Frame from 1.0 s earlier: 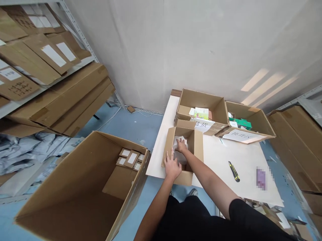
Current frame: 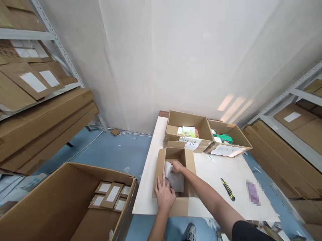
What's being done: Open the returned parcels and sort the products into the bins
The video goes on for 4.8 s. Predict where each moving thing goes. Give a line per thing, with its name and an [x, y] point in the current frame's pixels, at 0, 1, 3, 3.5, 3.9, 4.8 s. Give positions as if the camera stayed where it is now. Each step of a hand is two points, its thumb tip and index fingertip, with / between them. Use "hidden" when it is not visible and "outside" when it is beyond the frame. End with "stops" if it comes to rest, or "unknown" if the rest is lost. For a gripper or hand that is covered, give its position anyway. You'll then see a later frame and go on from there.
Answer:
open cardboard shipping box: [175, 177] [167, 172] stops
clear plastic cushioning wrap: hidden [203, 171] [221, 191] stops
flat white and blue product box: hidden [197, 184] hidden [203, 158] [206, 157] [211, 154]
left hand: [170, 190]/[169, 182] [156, 185]/[156, 178] unknown

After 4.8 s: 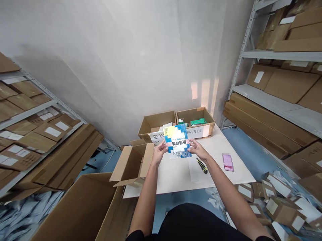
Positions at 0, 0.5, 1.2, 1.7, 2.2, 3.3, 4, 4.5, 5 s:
open cardboard shipping box: [134, 165] [134, 165] [134, 165] [134, 165] [134, 165] [134, 165] [134, 165] [138, 167] [143, 165]
clear plastic cushioning wrap: [195, 171] [195, 171] [195, 171] [195, 171] [195, 171] [195, 171] [163, 155] [144, 167] [190, 165]
flat white and blue product box: [177, 141] [176, 133] [172, 140] [157, 128] [156, 131] stops
left hand: [169, 148]/[167, 138] [180, 146]/[177, 138] [158, 142]/[158, 134] [143, 127]/[138, 123] [154, 139]/[154, 137] [173, 173]/[171, 170] [152, 171]/[156, 168] [132, 184]/[133, 177] [139, 186]/[137, 180]
right hand: [187, 149]/[186, 141] [179, 150]/[178, 140] [170, 137]/[171, 133] [159, 123]/[163, 119] [173, 139]/[174, 136] [187, 179]/[183, 175] [152, 163]/[153, 164] [138, 172]/[139, 162] [144, 186]/[145, 179]

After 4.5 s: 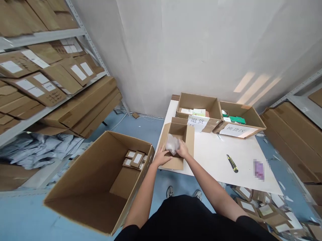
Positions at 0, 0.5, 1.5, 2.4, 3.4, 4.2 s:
open cardboard shipping box: [175, 143] [179, 143] [256, 163] outside hidden hidden
clear plastic cushioning wrap: [173, 144] [188, 150] [188, 150] [188, 150] hidden hidden
left hand: [172, 159]/[169, 152] [176, 161]/[174, 155] [240, 185]/[239, 182] outside [203, 188]/[205, 178] [95, 198]/[91, 188]
right hand: [176, 149]/[177, 139] [180, 163]/[182, 157] [252, 197]/[251, 193] outside [239, 194]/[238, 182] [126, 172]/[120, 163]

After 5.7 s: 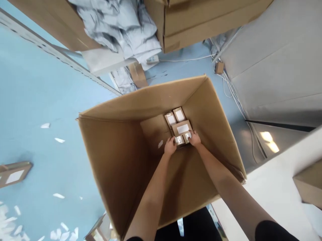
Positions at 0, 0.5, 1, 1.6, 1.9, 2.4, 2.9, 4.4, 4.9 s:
small brown parcel with white label: [182, 128] [182, 128] [175, 131] [177, 131] [199, 133] outside outside outside outside

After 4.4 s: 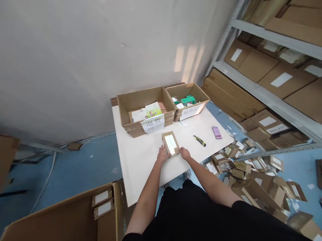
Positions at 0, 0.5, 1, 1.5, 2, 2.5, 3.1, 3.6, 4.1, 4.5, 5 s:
yellow and black utility knife: [200, 141] [200, 141] [198, 140] [182, 136] [174, 136] [175, 138] [185, 149] [188, 151] [191, 148] [196, 147] [201, 146]
left hand: [171, 153]/[165, 143] [171, 151]/[167, 137] [175, 153]/[169, 139] [178, 153]/[170, 139] [180, 153]/[172, 138] [180, 153]/[173, 139] [179, 152]/[172, 139] [179, 152]/[172, 139] [182, 152]/[171, 142] [182, 151]/[172, 145] [183, 149]/[179, 142]
right hand: [180, 148]/[180, 149] [196, 133]/[195, 128] [200, 143]/[200, 140] [184, 138]/[181, 132] [175, 138]/[173, 133] [177, 141]/[174, 135] [189, 154]/[183, 147] [193, 157]/[186, 151] [196, 153]/[189, 149] [198, 149]/[191, 147] [201, 148]/[199, 144]

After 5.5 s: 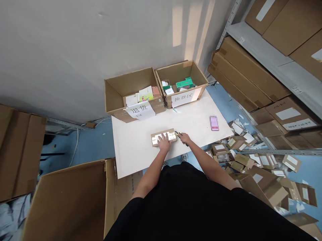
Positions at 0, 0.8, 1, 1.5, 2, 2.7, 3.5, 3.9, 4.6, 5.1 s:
small brown parcel with white label: [164, 138] [167, 137] [163, 137] [167, 136] [161, 136] [162, 137] [162, 136] [164, 134] [157, 135] [144, 139]
yellow and black utility knife: [182, 138] [182, 139] [176, 137] [180, 131] [174, 125] [180, 137] [176, 134] [174, 128] [167, 138] [151, 145]
left hand: [171, 140]/[166, 133] [162, 137]/[161, 132] [158, 140]/[154, 135] [164, 138]/[166, 133] [164, 138]/[160, 133] [165, 139]/[162, 133] [166, 139]/[160, 134] [170, 144]/[162, 137] [159, 151]/[156, 141] [138, 145]/[136, 137]
right hand: [178, 134]/[180, 138] [177, 139]/[180, 141] [169, 138]/[175, 137] [174, 132]/[180, 131] [170, 127]/[174, 126] [175, 132]/[178, 137] [171, 135]/[176, 135] [171, 127]/[172, 128] [163, 133]/[165, 136] [146, 140]/[148, 141]

